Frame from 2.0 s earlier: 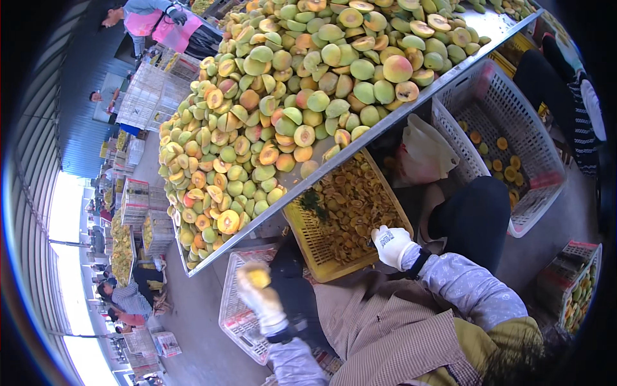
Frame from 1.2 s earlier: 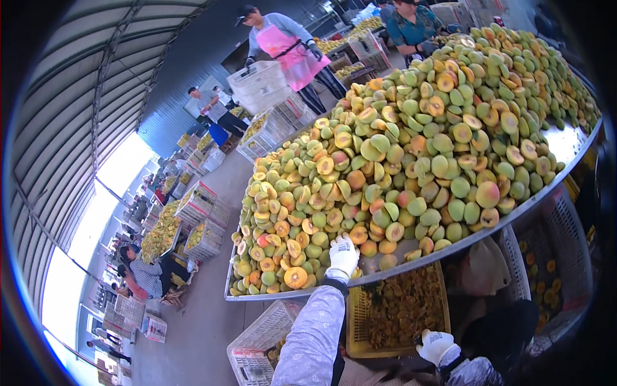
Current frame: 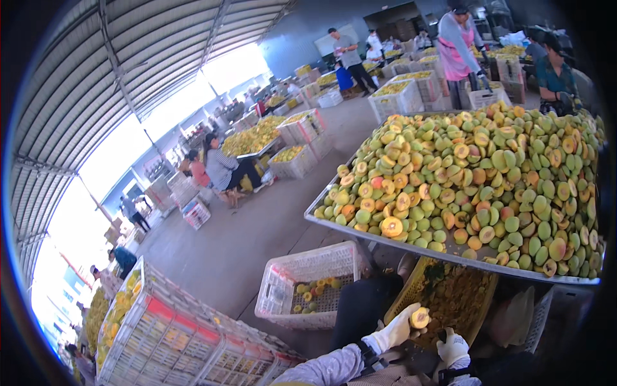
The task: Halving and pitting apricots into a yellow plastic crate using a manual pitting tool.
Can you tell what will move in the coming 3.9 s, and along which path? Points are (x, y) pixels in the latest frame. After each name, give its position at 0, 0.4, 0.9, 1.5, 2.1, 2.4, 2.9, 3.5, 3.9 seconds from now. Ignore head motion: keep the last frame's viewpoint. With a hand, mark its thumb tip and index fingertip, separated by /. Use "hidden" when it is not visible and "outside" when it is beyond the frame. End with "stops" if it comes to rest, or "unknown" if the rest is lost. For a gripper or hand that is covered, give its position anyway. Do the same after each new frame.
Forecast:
metal pitting tool with dark handle: (442, 337) (442, 330) (439, 328) (441, 329) (447, 332) (441, 330) (447, 337) (460, 319) (436, 327)
yellow apricot half: (419, 317) (417, 328) (417, 335) (280, 192) (247, 168) (380, 299) (413, 345) (430, 325) (422, 314)
left hand: (416, 306)/(427, 311) (417, 318)/(423, 325) (416, 327)/(424, 330) (286, 179)/(291, 186) (241, 151)/(246, 153) (390, 289)/(396, 292) (420, 337)/(423, 343) (429, 318)/(438, 316) (418, 297)/(432, 300)
right hand: (437, 344)/(446, 332) (437, 339)/(447, 332) (432, 335)/(443, 329) (440, 336)/(451, 330) (440, 339)/(450, 332) (435, 338)/(445, 330) (440, 344)/(451, 337) (452, 323)/(457, 321) (431, 330)/(438, 327)

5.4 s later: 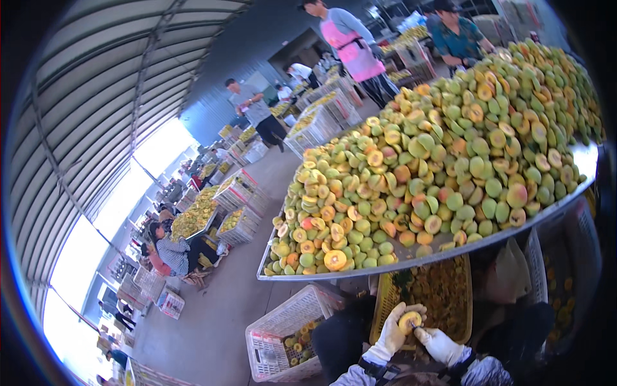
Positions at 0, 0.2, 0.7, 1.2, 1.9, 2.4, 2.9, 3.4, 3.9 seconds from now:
metal pitting tool with dark handle: (415, 329) (413, 333) (420, 333) (418, 331) (424, 330) (429, 322) (433, 317) (437, 313) (420, 331)
yellow apricot half: (410, 321) (409, 324) (412, 323) (416, 320) (422, 316) (419, 313) (401, 309) (419, 325) (406, 330)
left hand: (401, 306)/(419, 307) (401, 307)/(418, 310) (405, 306)/(419, 312) (412, 303)/(422, 311) (422, 299)/(429, 309) (414, 299)/(423, 301) (387, 299)/(399, 297) (412, 320)/(419, 313) (408, 329)/(407, 320)
right hand: (417, 331)/(413, 345) (415, 336)/(413, 346) (418, 339)/(411, 338) (421, 336)/(414, 347) (429, 321)/(421, 345) (436, 308)/(426, 330) (436, 340)/(445, 336) (426, 322)/(427, 322) (421, 342)/(427, 328)

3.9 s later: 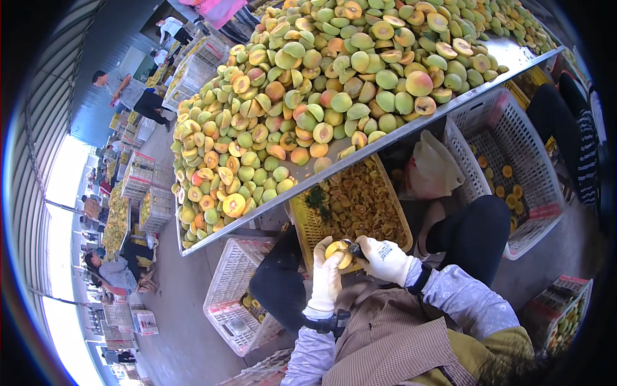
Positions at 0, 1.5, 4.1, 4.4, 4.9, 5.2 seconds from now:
metal pitting tool with dark handle: (355, 250) (382, 242) (347, 245) (346, 251) (346, 254) (342, 247)
yellow-green apricot half: (323, 132) (323, 132) (330, 236) stops
left hand: (339, 252)/(335, 241) (363, 269)/(360, 260) (306, 227)/(331, 226) (308, 230)/(331, 228) (325, 223)/(345, 237) (311, 221)/(337, 225)
right hand: (361, 260)/(362, 245) (383, 251)/(390, 242) (347, 256)/(353, 242) (342, 259)/(346, 250) (343, 261)/(348, 263) (343, 250)/(346, 264)

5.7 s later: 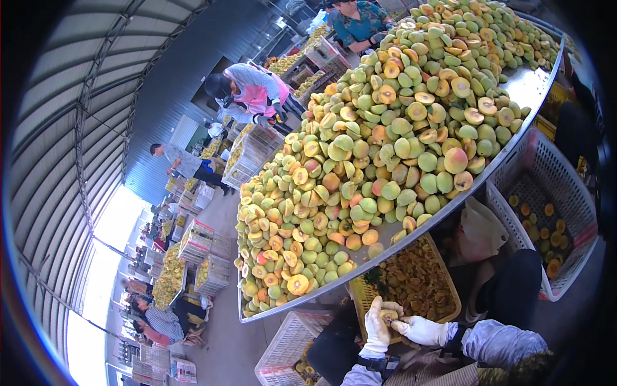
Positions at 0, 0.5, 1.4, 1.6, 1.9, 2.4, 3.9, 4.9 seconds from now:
metal pitting tool with dark handle: (395, 322) (393, 325) (395, 325) (390, 323) (411, 305) (397, 312) (394, 309) (398, 318)
left hand: (375, 299)/(395, 305) (373, 303)/(390, 306) (384, 300)/(386, 314) (384, 295)/(386, 309) (363, 304)/(377, 298) (386, 319)/(389, 308) (369, 295)/(385, 291) (373, 296)/(396, 307)
right hand: (394, 325)/(398, 334) (392, 326)/(398, 340) (394, 326)/(399, 343) (394, 321)/(398, 340) (407, 311)/(411, 312) (415, 313)/(416, 308) (390, 317)/(401, 311) (395, 324)/(398, 332)

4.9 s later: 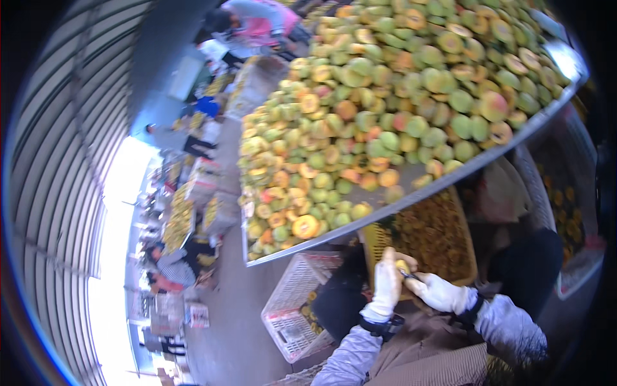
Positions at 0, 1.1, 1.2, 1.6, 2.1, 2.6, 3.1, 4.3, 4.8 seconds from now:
metal pitting tool with dark handle: (412, 277) (419, 279) (424, 266) (429, 269) (415, 269) (428, 264) (424, 268) (411, 274) (411, 281)
small yellow-green apricot half: (401, 267) (405, 262) (395, 257) (389, 260) (401, 273) (292, 289) hidden hidden hidden
yellow-orange apricot half: (368, 180) (368, 180) (368, 180) (368, 180) (368, 180) (368, 180) (369, 178) (398, 267) (403, 269)
left hand: (388, 249)/(411, 263) (396, 245)/(409, 253) (381, 244)/(404, 244) (371, 251)/(395, 246) (403, 272)/(408, 260) (303, 286)/(296, 278) (377, 191)/(368, 173) (388, 256)/(404, 250) (392, 254)/(406, 259)
right hand: (408, 284)/(409, 292) (424, 264)/(418, 291) (426, 262)/(422, 279) (428, 277)/(435, 268) (422, 276)/(425, 267) (437, 271)/(439, 267) (426, 279)/(432, 272) (407, 285)/(420, 275) (407, 286)/(411, 291)

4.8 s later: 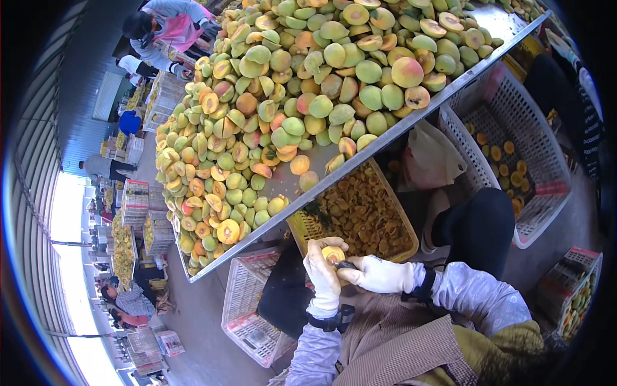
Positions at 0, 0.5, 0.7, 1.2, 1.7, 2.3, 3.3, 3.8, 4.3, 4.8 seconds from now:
metal pitting tool with dark handle: (346, 265) (356, 268) (356, 243) (370, 245) (362, 246) (349, 246) (346, 262) (354, 269) (346, 247) (347, 270)
yellow-orange apricot half: (333, 256) (328, 256) (334, 256) (272, 281) hidden hidden hidden hidden hidden hidden
orange-fleshed apricot half: hidden hidden hidden hidden hidden (276, 218) (331, 255) (331, 257) (337, 256) (334, 261)
left hand: (316, 243)/(335, 244) (308, 239)/(330, 239) (320, 244)/(338, 237) (273, 282)/(266, 269) (245, 221)/(234, 206) (269, 208)/(279, 201) (308, 237)/(333, 242) (317, 236)/(330, 245) (330, 249)/(333, 239) (302, 246)/(330, 249)
right hand: (342, 272)/(350, 275) (350, 257)/(354, 276) (361, 255)/(363, 241) (379, 255)/(378, 243) (382, 266)/(381, 252) (349, 257)/(353, 240) (341, 271)/(340, 264) (353, 253)/(352, 279) (363, 249)/(366, 242) (344, 278)/(349, 274)

